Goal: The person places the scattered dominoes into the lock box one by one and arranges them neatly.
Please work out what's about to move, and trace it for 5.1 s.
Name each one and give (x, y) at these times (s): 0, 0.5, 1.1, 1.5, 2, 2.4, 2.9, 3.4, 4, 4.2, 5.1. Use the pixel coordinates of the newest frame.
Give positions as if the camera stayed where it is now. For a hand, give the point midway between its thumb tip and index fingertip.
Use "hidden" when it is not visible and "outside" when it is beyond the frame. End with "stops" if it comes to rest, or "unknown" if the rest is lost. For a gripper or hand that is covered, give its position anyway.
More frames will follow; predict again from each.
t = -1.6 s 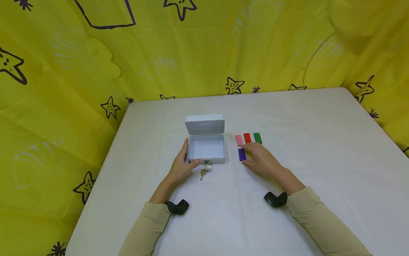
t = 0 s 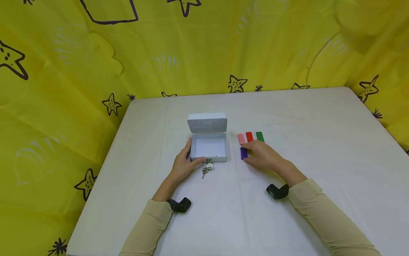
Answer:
purple domino: (244, 153) (244, 153) (243, 151) (242, 149) (239, 147) (235, 145) (228, 145) (221, 145) (212, 148) (210, 148) (199, 149)
right hand: (245, 154) (245, 154) (244, 153) (243, 151) (242, 149) (238, 147) (230, 146) (221, 147) (213, 149) (211, 149) (200, 150)

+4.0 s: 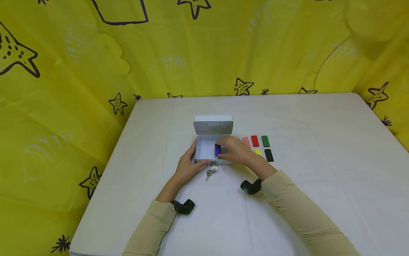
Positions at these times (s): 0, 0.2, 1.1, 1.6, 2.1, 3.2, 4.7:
purple domino: (218, 150) (215, 150) (204, 150) (202, 151) stops
right hand: (219, 151) (216, 151) (206, 152) (203, 154) (202, 153) (213, 147) (228, 145)

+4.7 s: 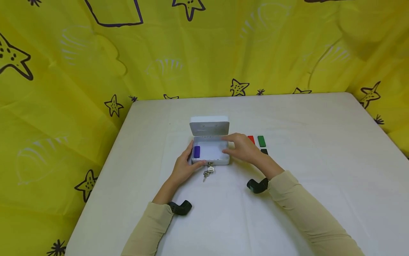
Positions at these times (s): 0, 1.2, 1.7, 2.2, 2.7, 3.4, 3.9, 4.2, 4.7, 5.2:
right hand: (225, 145) (238, 145) (245, 148) (251, 151) (256, 153) stops

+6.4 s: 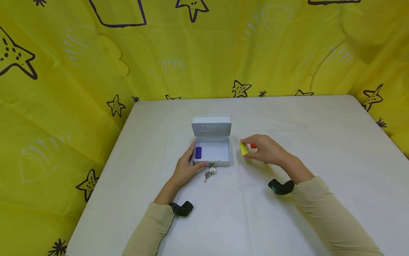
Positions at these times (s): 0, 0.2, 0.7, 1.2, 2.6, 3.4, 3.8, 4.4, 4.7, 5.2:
yellow domino: (244, 149) (240, 148) (231, 148) (222, 149) (211, 152) (208, 152) (207, 152) stops
right hand: (246, 150) (242, 149) (233, 149) (223, 151) (212, 154) (209, 154) (208, 154) stops

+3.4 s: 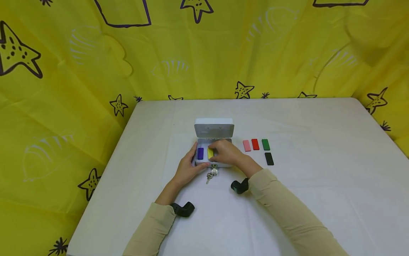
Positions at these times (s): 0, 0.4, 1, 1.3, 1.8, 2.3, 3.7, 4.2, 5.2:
right hand: (211, 155) (210, 155) (209, 155) (208, 155) (207, 155) (207, 156) (219, 150) (229, 149) (251, 151)

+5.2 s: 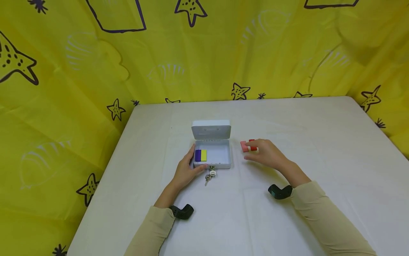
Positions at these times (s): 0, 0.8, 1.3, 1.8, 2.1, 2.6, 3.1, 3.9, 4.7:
black domino: (266, 158) (266, 158) (266, 158) (266, 158) (266, 158) (266, 158) (266, 158) (259, 152) (245, 148)
right hand: (248, 151) (257, 153) (262, 155) (264, 156) (266, 158) (267, 159) (269, 160) (262, 154) (248, 150)

